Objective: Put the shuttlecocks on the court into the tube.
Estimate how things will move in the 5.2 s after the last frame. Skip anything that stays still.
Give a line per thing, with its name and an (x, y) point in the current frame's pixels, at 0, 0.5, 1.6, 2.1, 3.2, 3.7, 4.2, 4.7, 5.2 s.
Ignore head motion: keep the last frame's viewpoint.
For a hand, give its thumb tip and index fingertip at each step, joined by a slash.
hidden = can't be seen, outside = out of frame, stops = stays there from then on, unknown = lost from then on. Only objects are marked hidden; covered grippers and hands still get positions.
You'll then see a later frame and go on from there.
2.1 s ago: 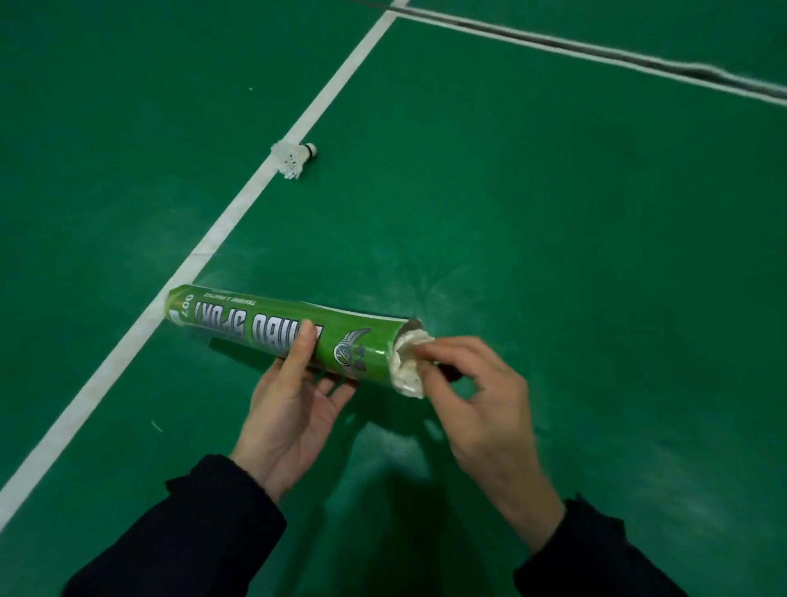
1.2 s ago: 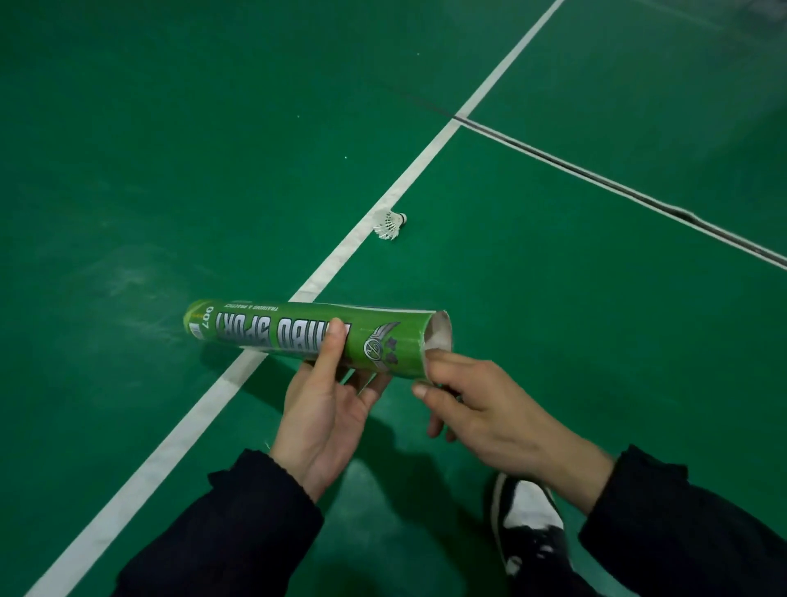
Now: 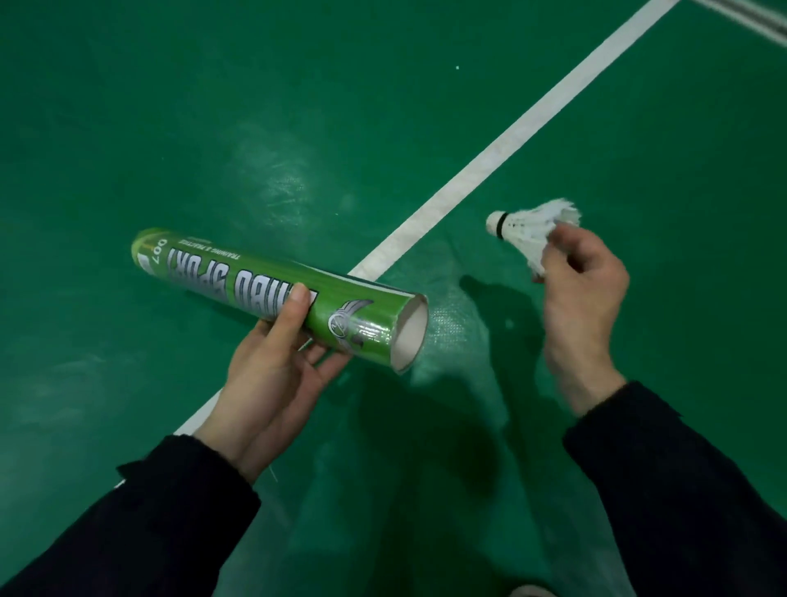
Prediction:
green shuttlecock tube: (280, 297) (710, 525) hidden outside hidden outside outside outside hidden
white feather shuttlecock: (535, 231) outside hidden hidden hidden hidden hidden hidden hidden
left hand: (303, 291)/(316, 287) outside unknown
right hand: (539, 248)/(537, 225) outside unknown

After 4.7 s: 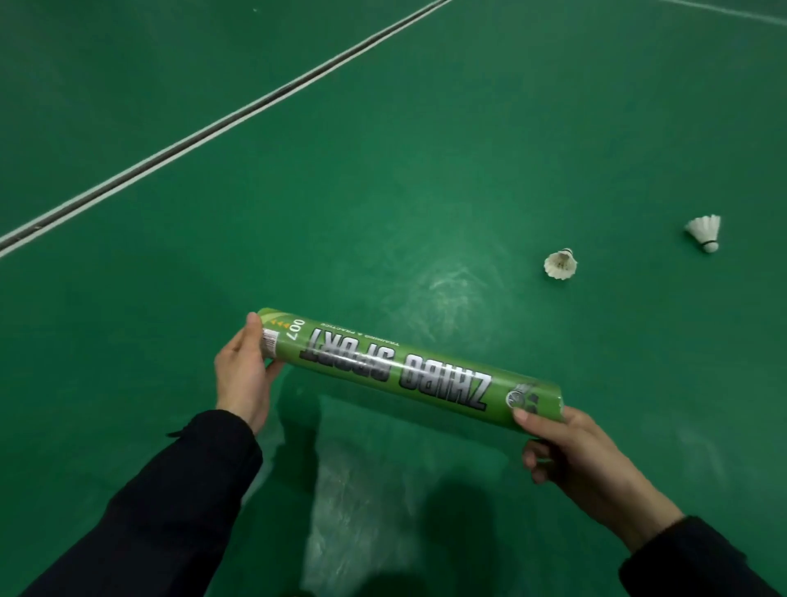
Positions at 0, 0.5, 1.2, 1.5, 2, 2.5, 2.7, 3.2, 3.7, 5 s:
green shuttlecock tube: (411, 372) (402, 324) (476, 264) (457, 268) (483, 256) (521, 197) (561, 173) (616, 168) (621, 179) (654, 177)
white feather shuttlecock: (561, 263) (561, 263) (561, 263) (561, 263) (595, 291) hidden hidden hidden hidden hidden
white feather shuttlecock: (705, 233) (705, 233) (705, 233) (705, 233) (705, 233) (705, 233) (705, 233) (705, 233) (708, 249) outside
left hand: (255, 320)/(275, 320) (413, 328)/(414, 334) (488, 263)/(487, 270) (460, 263)/(464, 271) (483, 247)/(485, 255) (518, 189)/(523, 201) (560, 165)/(562, 178) (620, 161)/(617, 176) (623, 168)/(617, 179) (566, 138)/(548, 162)
right hand: (510, 418)/(501, 409) (526, 369)/(515, 357) (603, 300)/(593, 298) (564, 283)/(554, 275) (600, 294)/(602, 282) (611, 231)/(612, 227) (666, 210)/(668, 201) (748, 183)/(725, 187) (716, 244)/(714, 234) (769, 190)/(758, 194)

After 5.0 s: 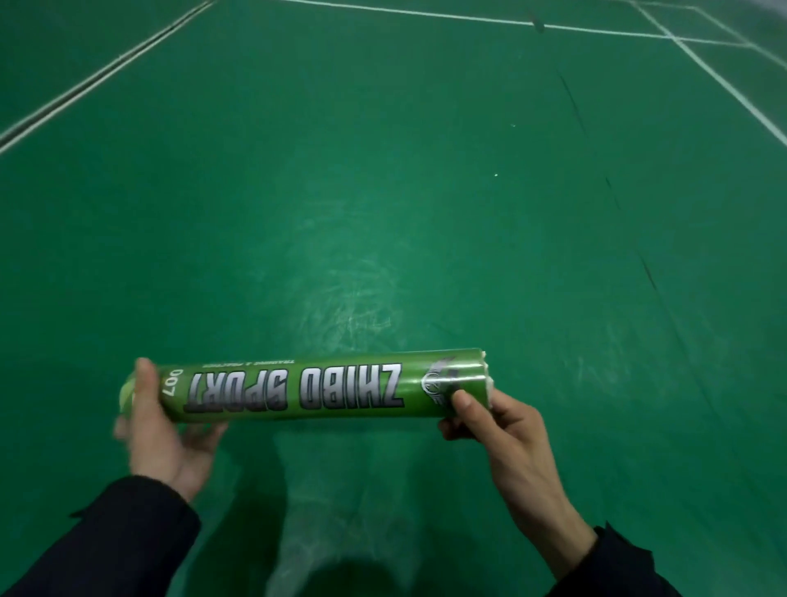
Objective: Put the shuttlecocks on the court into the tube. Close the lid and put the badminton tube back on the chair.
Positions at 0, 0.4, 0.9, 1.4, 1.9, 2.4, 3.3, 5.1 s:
green shuttlecock tube: (307, 386) (310, 403) (315, 400) (320, 341) hidden hidden hidden hidden
left hand: (154, 356)/(179, 365) (148, 366)/(158, 375) (155, 373)/(167, 385) (131, 321)/(156, 327) unknown
right hand: (449, 396)/(440, 398) (441, 408)/(424, 432) (432, 397)/(428, 404) (453, 329)/(438, 350) unknown

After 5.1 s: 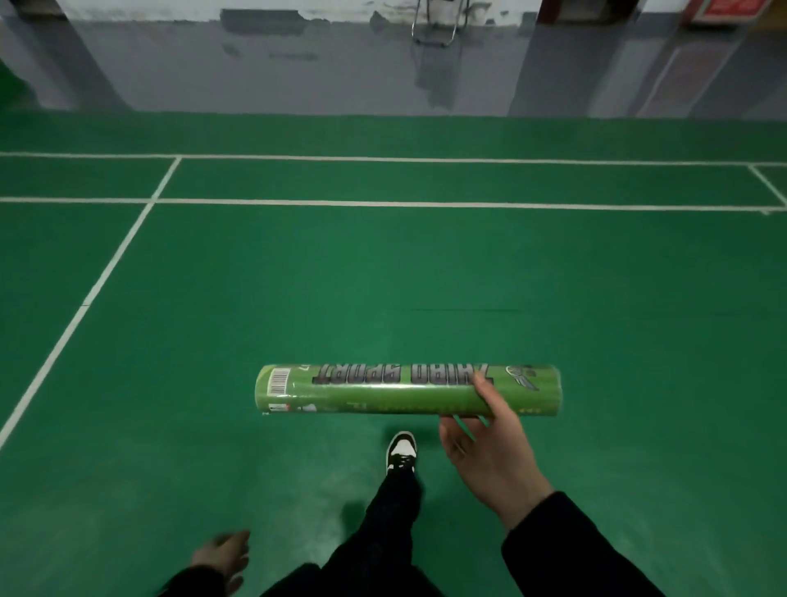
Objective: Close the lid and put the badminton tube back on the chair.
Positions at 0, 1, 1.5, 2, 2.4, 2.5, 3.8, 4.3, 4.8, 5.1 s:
green shuttlecock tube: (408, 389) (476, 60) (467, 10) outside outside outside outside outside stops
left hand: (266, 521)/(265, 534) (425, 76)/(425, 76) (443, 6)/(439, 19) outside outside outside outside outside outside outside
right hand: (468, 379)/(457, 379) (502, 47)/(496, 64) outside/(483, 19) outside outside outside outside outside outside outside

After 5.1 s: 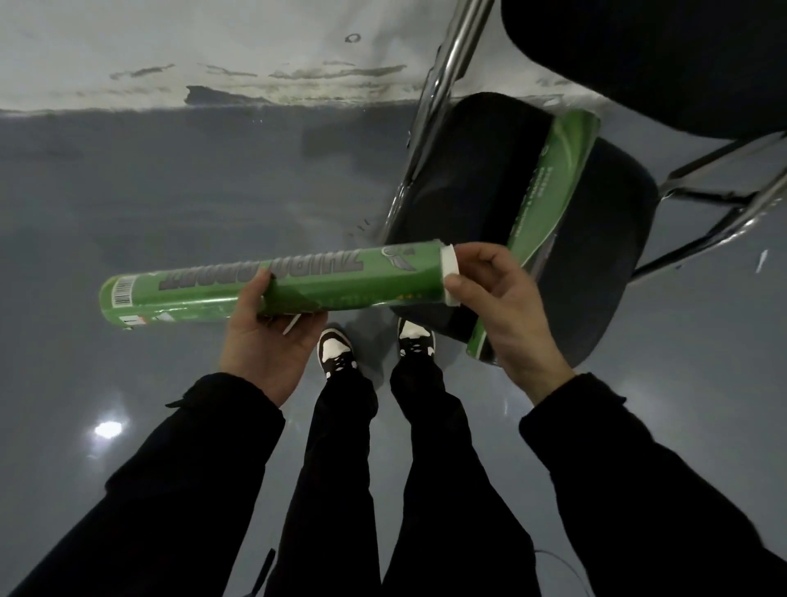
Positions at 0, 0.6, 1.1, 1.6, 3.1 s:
green shuttlecock tube: (278, 286) (342, 292) (405, 283) (412, 297) (443, 287)
round white tube lid: (450, 273) (525, 309) (586, 325) (583, 317) hidden
left hand: (275, 271)/(287, 283) (341, 281)/(354, 292) (412, 268)/(420, 278) (415, 276)/(416, 286) (450, 270)/(451, 280)
right hand: (449, 280)/(456, 257) (515, 335)/(553, 288) (591, 343)/(636, 300) (590, 322)/(602, 279) (661, 315)/(608, 294)

